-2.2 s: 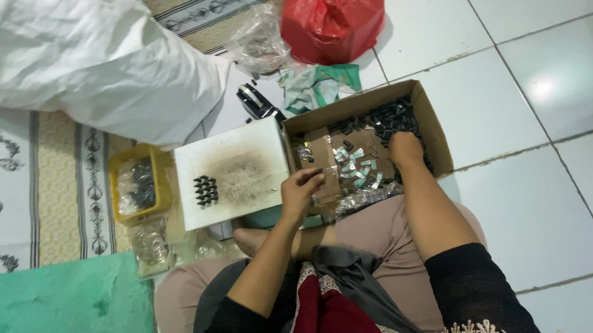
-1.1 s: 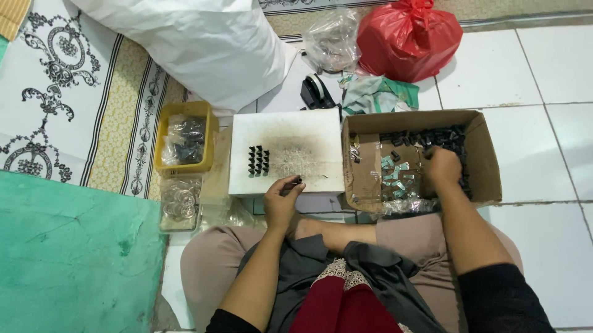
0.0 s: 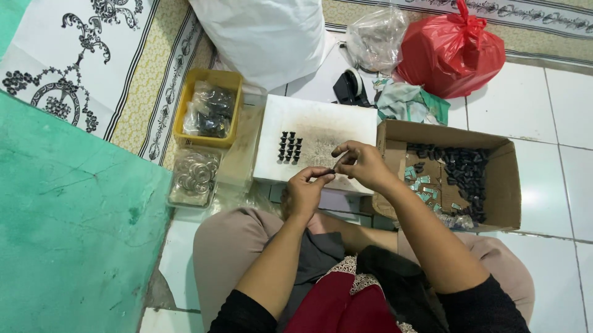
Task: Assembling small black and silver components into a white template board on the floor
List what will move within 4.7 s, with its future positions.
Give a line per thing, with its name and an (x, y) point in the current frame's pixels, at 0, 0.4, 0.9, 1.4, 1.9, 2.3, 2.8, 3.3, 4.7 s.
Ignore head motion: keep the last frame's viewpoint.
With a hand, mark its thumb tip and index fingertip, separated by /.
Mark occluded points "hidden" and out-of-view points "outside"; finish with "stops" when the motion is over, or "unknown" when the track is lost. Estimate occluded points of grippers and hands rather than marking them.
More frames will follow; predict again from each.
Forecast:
small black component: (332, 171) (328, 171) (319, 162) (308, 135) (299, 134) stops
left hand: (335, 177)/(329, 169) (331, 175)/(327, 168) (318, 168)/(315, 162) (318, 171)/(315, 163) (321, 170)/(320, 163) (325, 171)/(325, 164) (349, 187)/(357, 177) (424, 191)/(432, 184) (417, 204)/(414, 199)
right hand: (338, 170)/(334, 156) (334, 172)/(330, 158) (323, 167)/(323, 153) (309, 138)/(311, 131) (304, 136)/(303, 130) (327, 138)/(324, 129) (478, 171)/(482, 164) (456, 178)/(457, 171) (466, 193)/(465, 194)

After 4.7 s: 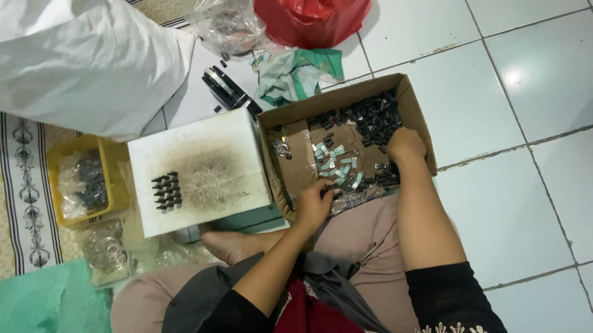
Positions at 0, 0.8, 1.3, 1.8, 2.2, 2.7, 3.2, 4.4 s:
small black component: hidden hidden hidden hidden hidden (323, 188) (314, 185) (236, 236)
left hand: (336, 190)/(333, 184) (333, 199)/(330, 192) (334, 199)/(330, 192) (333, 198)/(331, 191) (332, 198)/(330, 189) (325, 193)/(323, 188) (316, 189)/(312, 185) (237, 241)/(234, 232)
right hand: (396, 146)/(397, 147) (382, 162)/(384, 162) (381, 158)/(375, 157) (373, 154)/(374, 164) (369, 159)/(374, 164) (336, 167)/(338, 162) (315, 182)/(317, 175) (239, 238)/(240, 226)

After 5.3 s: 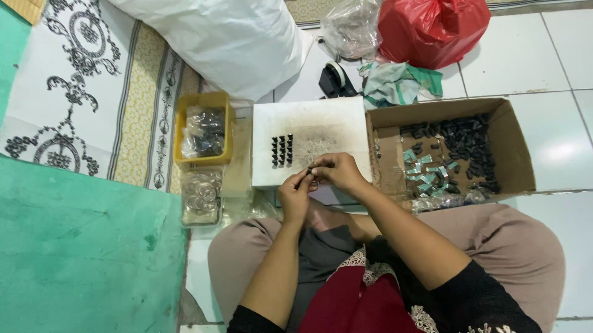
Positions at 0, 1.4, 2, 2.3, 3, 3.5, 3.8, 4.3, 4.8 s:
small black component: (309, 171) (303, 160) stops
small black component: hidden hidden hidden hidden (421, 149) (400, 170) (378, 184) (358, 193) (348, 187)
left hand: (311, 175)/(308, 169) (309, 172)/(306, 168) (406, 178)/(409, 174) (422, 171)/(425, 164) (425, 154)/(422, 148) (396, 179)/(389, 170) (372, 191)/(366, 183) (350, 197)/(346, 190) (342, 193)/(337, 186)
right hand: (312, 171)/(311, 166) (319, 161)/(316, 147) (464, 160)/(465, 157) (466, 165)/(463, 169) (459, 161)/(457, 162) (407, 169)/(406, 162) (381, 185)/(381, 180) (364, 193)/(366, 194) (353, 190)/(349, 183)

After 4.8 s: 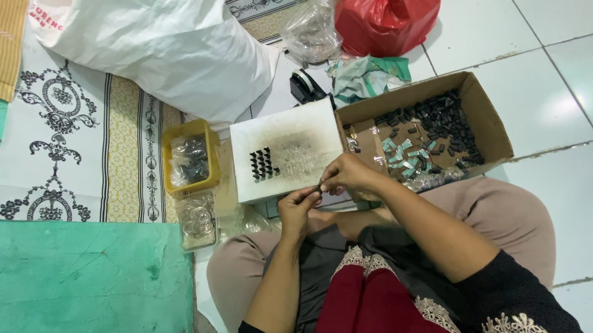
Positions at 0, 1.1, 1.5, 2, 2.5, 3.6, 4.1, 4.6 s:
small black component: (320, 188) (291, 169) (278, 164) (277, 166) stops
left hand: (318, 194)/(314, 188) (293, 184)/(287, 178) (295, 184)/(291, 178) (296, 185)/(285, 178) (299, 185)/(290, 179) (398, 163)/(402, 154) (395, 143)/(394, 133) (415, 137)/(409, 132)
right hand: (323, 190)/(319, 184) (297, 171)/(294, 167) (284, 162)/(280, 158) (284, 166)/(281, 162) (290, 167)/(284, 161) (457, 151)/(459, 154) (432, 145)/(425, 144) (409, 142)/(407, 139)

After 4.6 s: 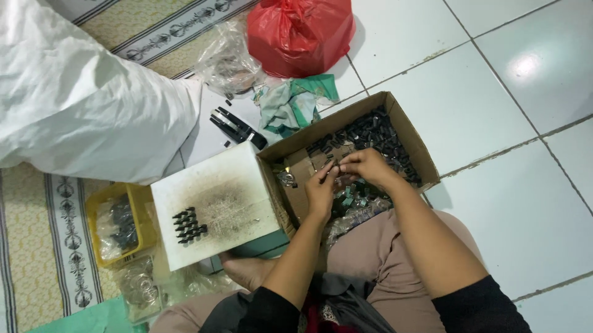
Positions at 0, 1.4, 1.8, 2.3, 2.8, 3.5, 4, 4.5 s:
small black component: (335, 164) (238, 258) (234, 256) (217, 242) (209, 235) (205, 229) (199, 221) (198, 225)
left hand: (340, 168)/(336, 161) (243, 258)/(238, 251) (239, 253)/(234, 249) (221, 243)/(219, 237) (218, 236)/(215, 232) (210, 241)/(207, 235) (217, 243)/(217, 237) (224, 241)/(223, 235)
right hand: (340, 169)/(339, 164) (238, 256)/(238, 249) (232, 257)/(236, 253) (222, 245)/(220, 239) (207, 236)/(204, 232) (212, 230)/(210, 222) (206, 220)/(203, 215) (211, 218)/(208, 214)

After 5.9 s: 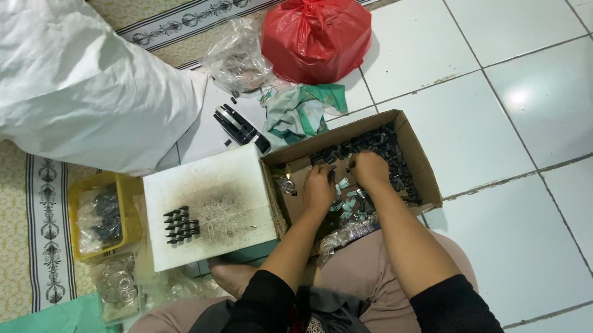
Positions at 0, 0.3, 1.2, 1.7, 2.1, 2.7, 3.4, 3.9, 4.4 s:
small black component: hidden hidden (329, 169) (299, 208) (248, 254) (232, 260) (213, 238) (199, 214) (194, 215)
left hand: (330, 182)/(330, 170) (332, 173)/(336, 157) (328, 173)/(327, 167) (302, 214)/(295, 208) (255, 259)/(250, 248) (238, 260)/(235, 252) (213, 245)/(209, 234) (230, 239)/(228, 232) (237, 239)/(235, 231)
right hand: (356, 169)/(350, 162) (356, 165)/(351, 159) (345, 166)/(345, 162) (303, 206)/(304, 202) (244, 260)/(243, 258) (227, 267)/(226, 265) (216, 243)/(216, 233) (203, 213)/(201, 209) (199, 214)/(197, 211)

